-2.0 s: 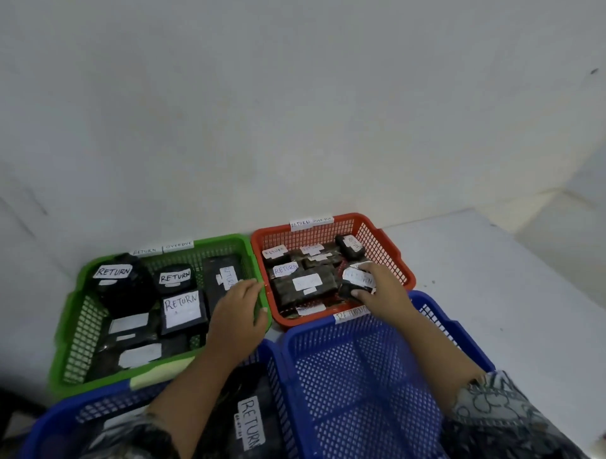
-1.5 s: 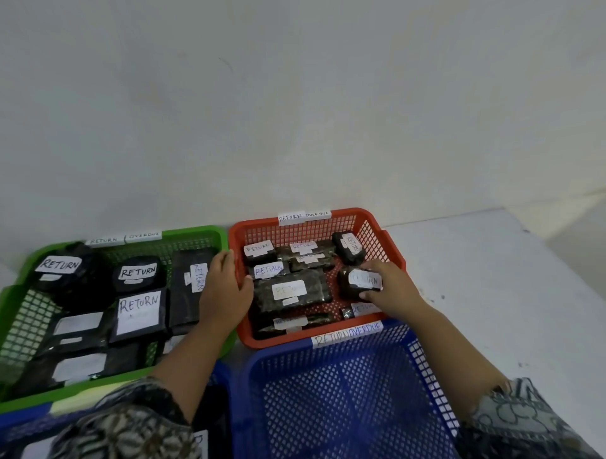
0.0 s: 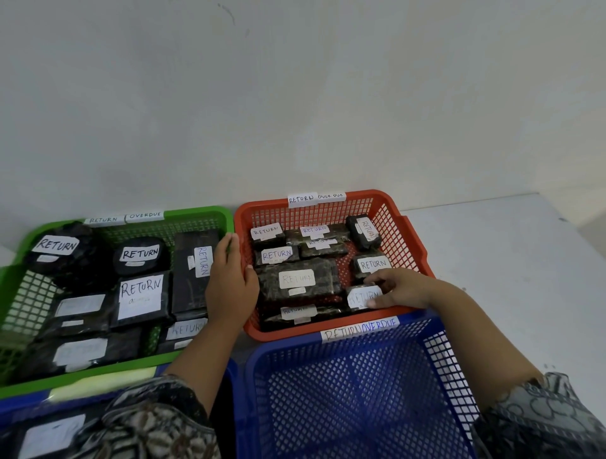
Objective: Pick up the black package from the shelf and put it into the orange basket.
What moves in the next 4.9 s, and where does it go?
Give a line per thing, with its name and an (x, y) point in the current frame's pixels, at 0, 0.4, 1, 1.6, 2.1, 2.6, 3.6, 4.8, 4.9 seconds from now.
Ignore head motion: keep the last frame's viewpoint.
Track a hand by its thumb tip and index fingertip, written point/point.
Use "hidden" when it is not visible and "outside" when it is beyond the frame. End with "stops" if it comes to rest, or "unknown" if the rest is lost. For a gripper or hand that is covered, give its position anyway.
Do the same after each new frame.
small black package with RETURN label: (363, 298) (361, 300) (368, 267) (348, 264) (351, 266) (350, 267) (348, 268) (346, 275) (346, 275)
left hand: (248, 262)/(233, 232) (248, 261)/(233, 231) (248, 261)/(232, 230) (248, 262)/(233, 231) (248, 261)/(233, 231) (248, 262)/(233, 231) (248, 262)/(232, 231) (114, 379)/(106, 312) outside/(18, 378)
right hand: (366, 302)/(362, 280) (357, 305)/(357, 283) (363, 273)/(375, 260) (357, 262)/(361, 256) (343, 278)/(354, 267) (338, 276)/(358, 257) (346, 285)/(356, 253) (247, 393)/(266, 343) outside/(198, 391)

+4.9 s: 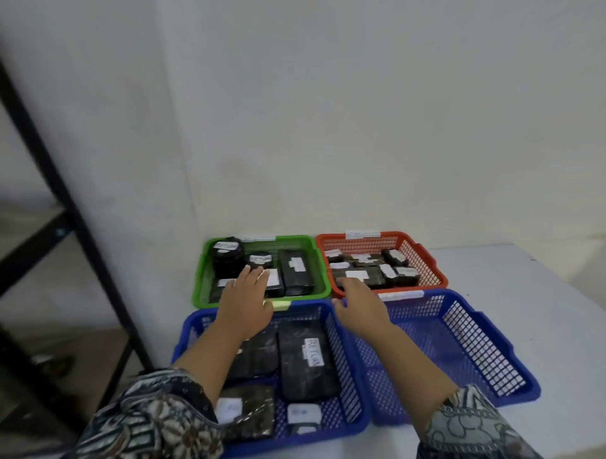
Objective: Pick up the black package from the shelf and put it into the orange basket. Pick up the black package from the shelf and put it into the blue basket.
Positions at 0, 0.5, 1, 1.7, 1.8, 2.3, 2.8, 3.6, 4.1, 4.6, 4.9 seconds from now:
square black package with RETURN label: hidden (45, 408) (45, 408) (45, 408) (45, 408) (47, 410) (19, 429) outside outside (411, 392) (426, 353)
left hand: (271, 296)/(267, 265) outside/(18, 394) outside outside outside outside/(1, 445) outside outside outside/(188, 428) (326, 381)/(336, 341) (354, 323)/(348, 293)
right hand: (333, 294)/(337, 277) (108, 400)/(126, 349) outside outside outside/(13, 371) (16, 441)/(67, 383) outside/(40, 400) outside/(18, 439) outside/(306, 420) (399, 427)/(431, 367) (422, 378)/(440, 331)

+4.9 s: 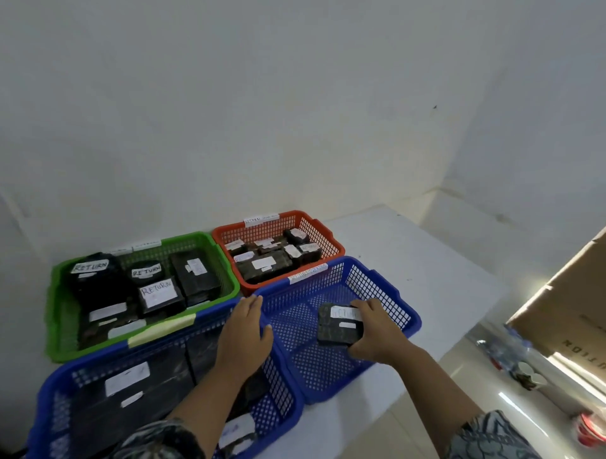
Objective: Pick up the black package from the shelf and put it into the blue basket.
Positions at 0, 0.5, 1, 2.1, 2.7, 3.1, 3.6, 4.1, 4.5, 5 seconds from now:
square black package with RETURN label: (340, 325) (321, 349) (325, 362) stops
left hand: (269, 318)/(258, 288) (267, 311)/(249, 293) (265, 310)/(248, 292) (178, 381)/(154, 343) unknown
right hand: (341, 349)/(348, 300) (334, 364)/(317, 325) (331, 370)/(306, 335) (268, 411)/(267, 359) outside unknown

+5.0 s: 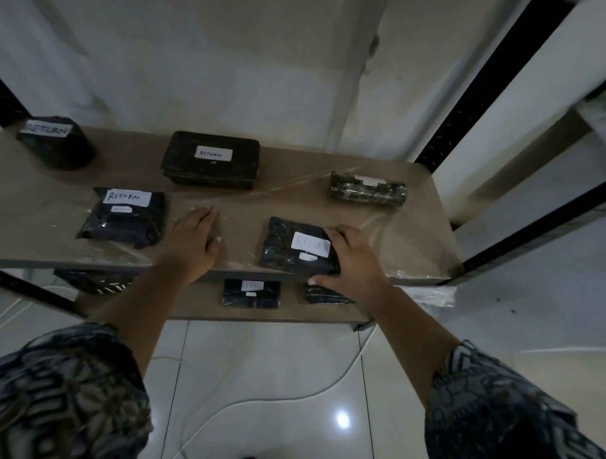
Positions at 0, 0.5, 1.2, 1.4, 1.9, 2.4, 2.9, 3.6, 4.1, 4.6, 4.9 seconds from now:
flat rectangular black package with RETURN label: (301, 248) (364, 269) outside outside outside outside outside outside outside outside outside
left hand: (218, 236)/(212, 207) (245, 238)/(238, 202) outside outside outside outside outside outside outside outside outside
right hand: (307, 280)/(326, 227) (371, 316)/(402, 245) outside outside outside outside outside outside outside outside outside

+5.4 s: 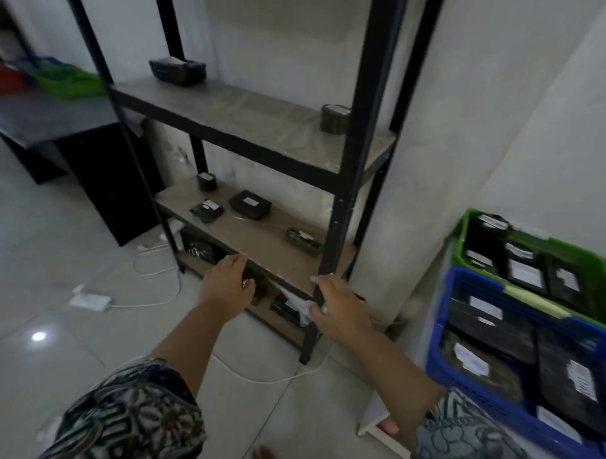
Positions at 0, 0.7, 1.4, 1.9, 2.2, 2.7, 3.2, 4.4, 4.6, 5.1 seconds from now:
long narrow black package with RETURN label: (304, 240) (304, 240) (300, 237) (301, 235) (290, 222) (314, 252) (557, 394) outside outside outside
left hand: (252, 275)/(245, 250) (217, 218)/(220, 203) (257, 247)/(261, 238) (251, 251)/(253, 250) (238, 235)/(242, 237) (262, 254)/(280, 247) (452, 344)/(466, 334) outside outside outside
right hand: (308, 296)/(312, 272) (260, 231)/(268, 221) (302, 246)/(320, 235) (302, 246)/(317, 238) (292, 236)/(309, 227) (319, 277)/(345, 263) (550, 429)/outside outside outside outside

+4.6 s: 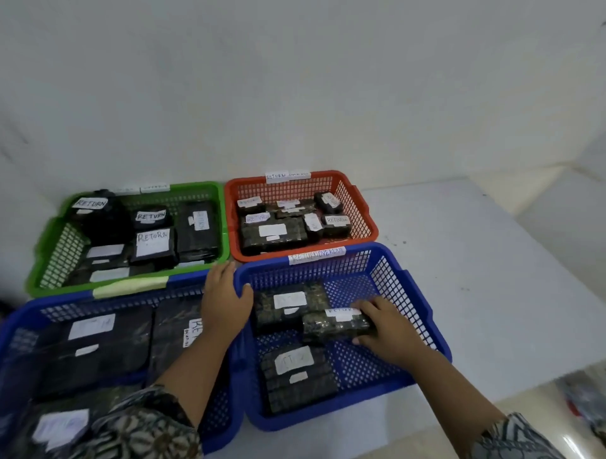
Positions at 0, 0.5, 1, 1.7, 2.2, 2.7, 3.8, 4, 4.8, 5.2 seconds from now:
square black package with RETURN label: (297, 376) (297, 376) (289, 380) (290, 378) (325, 366) (336, 363) (336, 363) (335, 363) (347, 354) (362, 291)
long narrow black package with RETURN label: (337, 323) (341, 321) (359, 322) (359, 322) (359, 322) (353, 315) (297, 331) stops
right hand: (350, 338)/(350, 301) (347, 340)/(344, 294) (285, 400)/(267, 336) (271, 403)/(258, 353) (303, 394)/(291, 352) (369, 318)/(348, 289) (328, 333)/(341, 306) (327, 369)/(351, 323) (323, 371)/(346, 337) (339, 301)/(369, 269)

